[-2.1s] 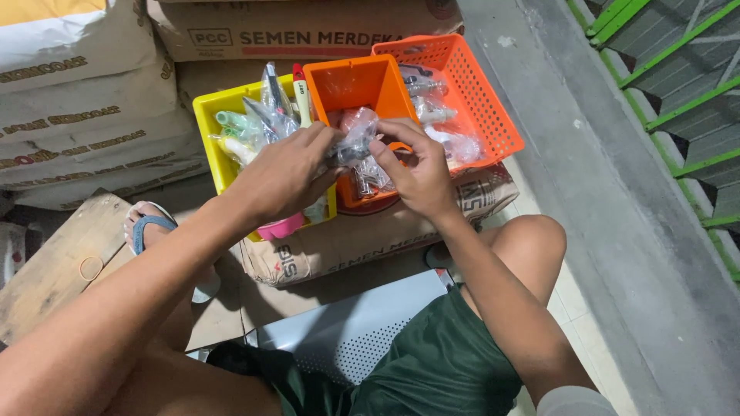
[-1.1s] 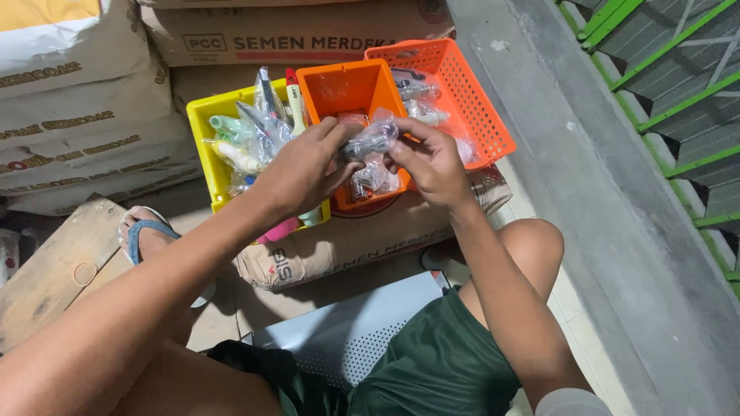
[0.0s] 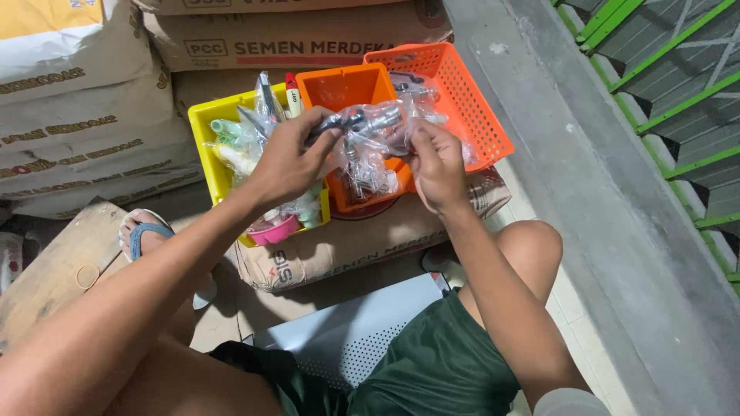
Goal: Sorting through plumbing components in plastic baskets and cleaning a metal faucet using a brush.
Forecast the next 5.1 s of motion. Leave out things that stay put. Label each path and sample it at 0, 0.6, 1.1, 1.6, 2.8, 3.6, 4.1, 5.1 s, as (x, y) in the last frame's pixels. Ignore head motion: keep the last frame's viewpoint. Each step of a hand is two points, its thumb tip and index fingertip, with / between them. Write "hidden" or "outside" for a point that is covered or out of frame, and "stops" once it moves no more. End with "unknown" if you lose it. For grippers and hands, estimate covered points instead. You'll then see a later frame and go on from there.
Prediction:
chrome faucet with black lever: (379, 125) (390, 131) (464, 96) (442, 103) (429, 103) (391, 145) (406, 143) (391, 148)
clear plastic bag: (372, 133) (359, 127) (338, 100) (348, 140) stops
cream paintbrush with red tip: (294, 99) (294, 99) (294, 99) hidden (292, 114) (270, 88) (329, 105) (232, 74)
left hand: (331, 131)/(341, 129) (334, 130)/(337, 92) (311, 93)/(309, 79) (355, 110)/(342, 64) (304, 137)/(288, 137) (330, 111)/(310, 102) (361, 131)/(345, 121) (300, 92)/(280, 76)
right hand: (410, 128)/(392, 139) (414, 123)/(407, 127) (488, 97)/(478, 112) (462, 107)/(457, 111) (446, 108)/(447, 104) (412, 135)/(388, 124) (413, 138)/(390, 120) (408, 145)/(386, 122)

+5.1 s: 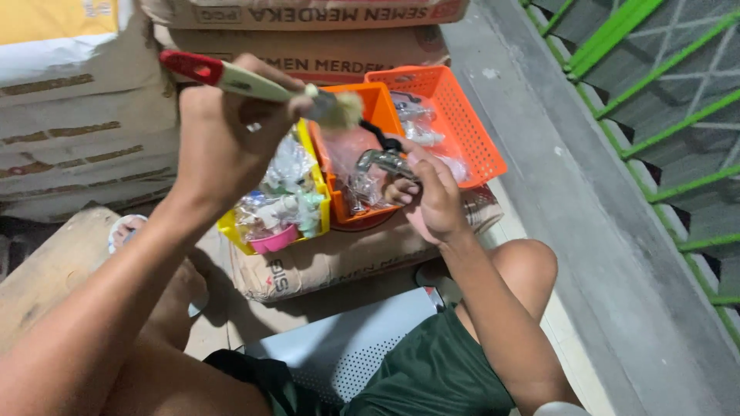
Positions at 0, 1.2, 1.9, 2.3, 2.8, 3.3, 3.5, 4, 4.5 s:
chrome faucet with black lever: (393, 163) (393, 159) (384, 158) (389, 154) (395, 169) (408, 177) (403, 189) (428, 156) (405, 148)
cream paintbrush with red tip: (266, 89) (332, 151) (322, 135) (292, 105) (282, 96) (285, 132) (309, 144) (301, 167) (314, 174)
left hand: (314, 107)/(297, 92) (360, 176)/(355, 158) (350, 159)/(347, 147) (329, 121)/(309, 111) (341, 113)/(326, 102) (345, 150)/(341, 128) (351, 163)/(346, 148) (369, 176)/(351, 154) (364, 192)/(359, 176)
right hand: (410, 161)/(389, 139) (411, 159)/(395, 133) (396, 172)/(383, 135) (401, 167)/(393, 129) (415, 168)/(382, 154) (432, 158)/(408, 162) (420, 165)/(398, 156) (446, 143)/(429, 166) (426, 153)/(410, 156)

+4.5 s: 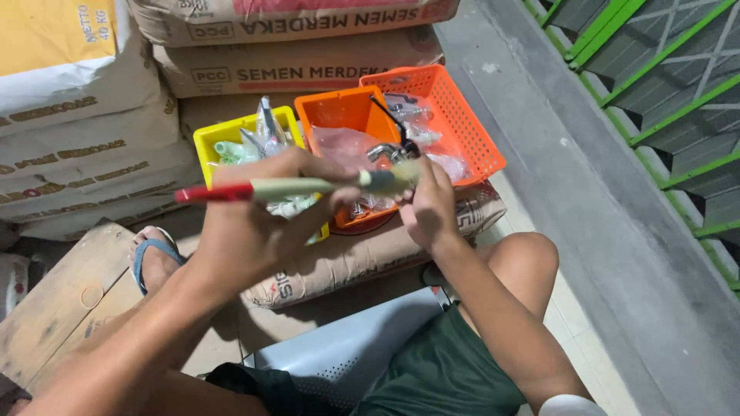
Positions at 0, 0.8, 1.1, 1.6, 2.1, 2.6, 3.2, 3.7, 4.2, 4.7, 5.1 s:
chrome faucet with black lever: (399, 154) (399, 168) (379, 171) (381, 168) (386, 187) (371, 177) (329, 120) (281, 140) (309, 165) (322, 158) (334, 163)
cream paintbrush with red tip: (301, 186) (275, 134) (295, 148) (267, 150) (331, 176) (336, 173) (332, 138) (310, 125) (401, 170) (415, 188) (417, 199)
left hand: (348, 202)/(343, 186) (326, 156)/(323, 135) (330, 169)/(329, 150) (310, 166)/(308, 151) (354, 203)/(362, 191) (360, 199)/(357, 198) (336, 133)/(344, 159) (317, 135)/(310, 125) (298, 142)/(316, 164) (319, 145)/(338, 135) (330, 151)/(352, 144)
right hand: (420, 158)/(405, 162) (401, 170)/(403, 179) (386, 180)/(394, 196) (383, 192)/(372, 187) (394, 168)/(372, 185) (375, 184)/(366, 155) (371, 225)/(364, 189) (327, 171)/(327, 138) (374, 179)/(382, 161) (380, 185)/(367, 158) (388, 190)/(373, 162)

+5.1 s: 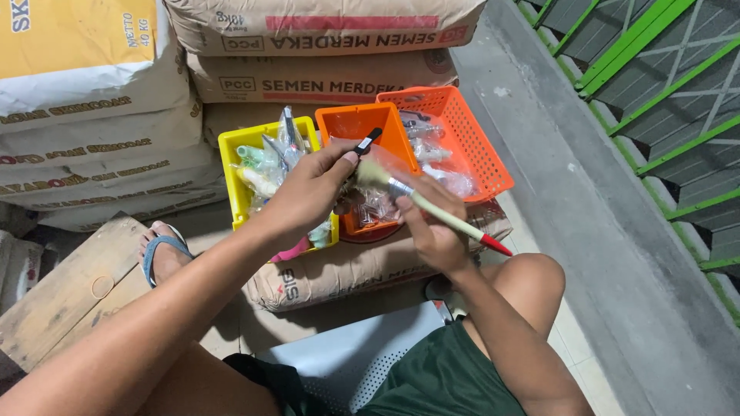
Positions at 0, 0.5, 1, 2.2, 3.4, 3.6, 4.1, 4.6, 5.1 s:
chrome faucet with black lever: (354, 169) (357, 173) (349, 172) (354, 184) (352, 186) (352, 169) (346, 167) (348, 174) (350, 177)
cream paintbrush with red tip: (431, 208) (417, 239) (426, 206) (412, 246) (449, 199) (440, 225) (433, 211) (405, 265) (416, 252)
left hand: (352, 157)/(371, 152) (344, 158)/(364, 162) (343, 157)/(362, 155) (347, 161)/(363, 179) (343, 148)/(353, 188) (350, 154)/(364, 168) (345, 166)/(355, 171) (348, 159)/(349, 165) (354, 156)/(354, 164)
right hand: (404, 198)/(391, 170) (379, 225)/(366, 202) (399, 195)/(388, 175) (368, 230)/(361, 213) (421, 182)/(415, 156) (412, 210)/(399, 178) (399, 204)/(387, 179) (370, 240)/(361, 236) (375, 251)/(358, 225)

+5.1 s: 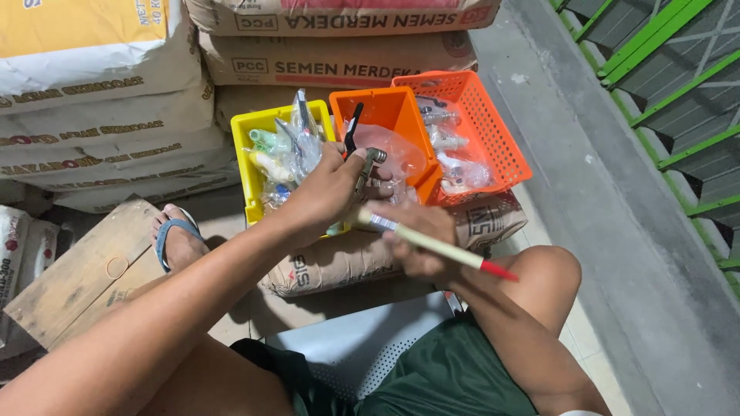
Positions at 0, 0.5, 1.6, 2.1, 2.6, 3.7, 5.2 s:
chrome faucet with black lever: (365, 165) (372, 163) (376, 175) (371, 177) (373, 183) (381, 171) (359, 157)
cream paintbrush with red tip: (431, 244) (460, 214) (457, 189) (461, 191) (456, 208) (468, 201) (444, 215)
left hand: (370, 143)/(369, 152) (363, 145)/(359, 151) (366, 149)/(390, 152) (362, 156)/(373, 159) (392, 193)/(376, 169) (386, 181)/(389, 183) (350, 147)/(364, 162)
right hand: (390, 241)/(372, 215) (414, 207)/(395, 181) (437, 178)/(417, 156) (431, 176)/(425, 148) (430, 193)/(417, 163) (436, 185)/(429, 155) (413, 204)/(404, 180)

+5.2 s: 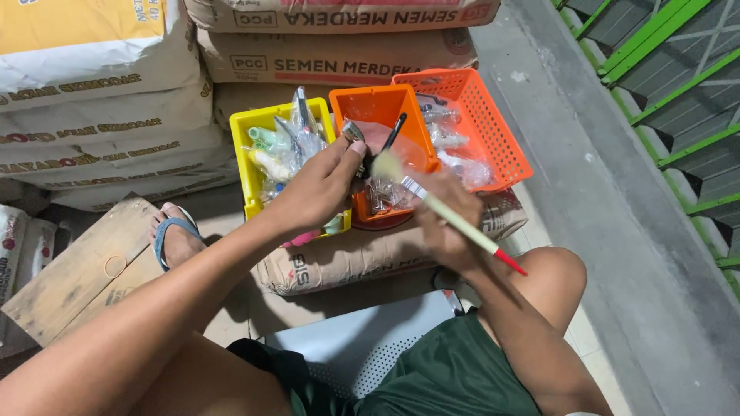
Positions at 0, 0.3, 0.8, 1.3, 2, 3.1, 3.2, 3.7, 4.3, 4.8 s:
chrome faucet with black lever: (361, 154) (357, 161) (362, 166) (370, 166) (363, 153) (362, 142) (361, 139) (332, 132) (324, 118) (325, 140)
cream paintbrush with red tip: (446, 213) (429, 243) (464, 205) (440, 245) (447, 212) (459, 196) (459, 193) (480, 138) (503, 129) (474, 126)
left hand: (351, 143)/(366, 159) (351, 140)/(364, 174) (360, 150)/(365, 185) (365, 156)/(378, 184) (360, 142)/(370, 141) (366, 157)/(355, 142) (364, 154)/(356, 140) (323, 134)/(339, 134) (309, 110)/(328, 113) (315, 148)/(335, 146)
right hand: (415, 201)/(406, 177) (394, 227)/(384, 201) (433, 197)/(418, 173) (405, 225)/(394, 202) (416, 192)/(407, 170) (424, 179)/(416, 154) (424, 178)/(415, 152) (422, 142)/(412, 116) (424, 138)/(408, 99) (401, 134)/(377, 101)

